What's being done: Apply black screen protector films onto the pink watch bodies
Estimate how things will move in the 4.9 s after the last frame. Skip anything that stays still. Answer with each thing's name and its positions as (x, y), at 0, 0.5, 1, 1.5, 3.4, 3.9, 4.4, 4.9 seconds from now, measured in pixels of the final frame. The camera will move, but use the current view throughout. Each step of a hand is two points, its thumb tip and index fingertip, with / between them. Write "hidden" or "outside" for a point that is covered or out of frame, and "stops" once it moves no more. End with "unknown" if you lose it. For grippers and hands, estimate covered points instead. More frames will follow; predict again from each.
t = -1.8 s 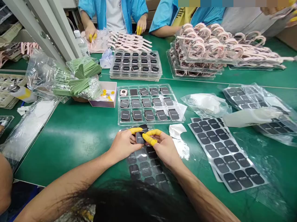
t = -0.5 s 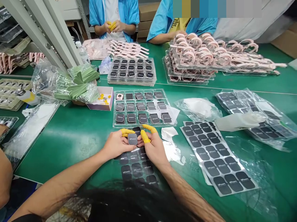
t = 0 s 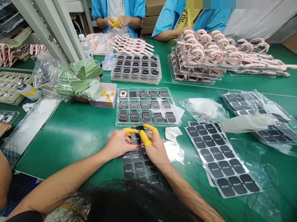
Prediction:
pink square watch body: (136, 139) (136, 138) (137, 140) (136, 139) (123, 93) stops
pink square watch body: (123, 94) (123, 94) (123, 94) (123, 94) (135, 155) (135, 138) stops
small white wiping cloth: (173, 133) (173, 133) (173, 133) (173, 133) (173, 133) (171, 133) (137, 137) (135, 141)
left hand: (138, 148)/(138, 135) (137, 150)/(139, 133) (139, 151)/(140, 138) (140, 149)/(137, 134) (149, 160)/(140, 161) (143, 149)/(137, 133) (141, 151)/(138, 138) (142, 151)/(140, 138)
right hand: (138, 133)/(142, 128) (136, 149)/(140, 126) (137, 133)/(140, 128) unknown

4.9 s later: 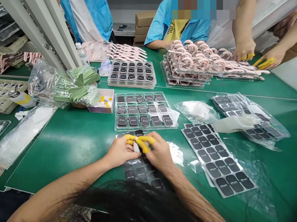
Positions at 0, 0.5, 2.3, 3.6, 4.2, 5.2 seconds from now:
pink square watch body: (136, 146) (131, 137) (137, 143) (143, 148) stops
small white wiping cloth: (136, 147) (160, 141) (161, 138) stops
black screen protector film: hidden hidden (145, 178) (142, 148) stops
left hand: (143, 157)/(141, 143) (140, 143)/(134, 135) (145, 153)/(140, 138) (144, 157)/(144, 143) (143, 157)/(144, 147) (143, 161)/(142, 145)
right hand: (143, 143)/(139, 142) (154, 143)/(150, 137) (154, 168)/(151, 172) (143, 145)/(146, 144) (143, 145)/(145, 144) (135, 151)/(139, 147)

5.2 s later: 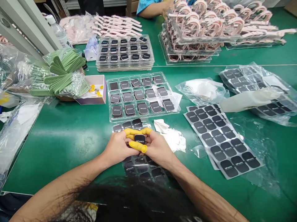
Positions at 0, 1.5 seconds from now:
pink square watch body: (140, 141) (117, 110)
black screen protector film: (140, 140) (117, 110)
left hand: (141, 152)/(140, 135) (125, 114)/(119, 101)

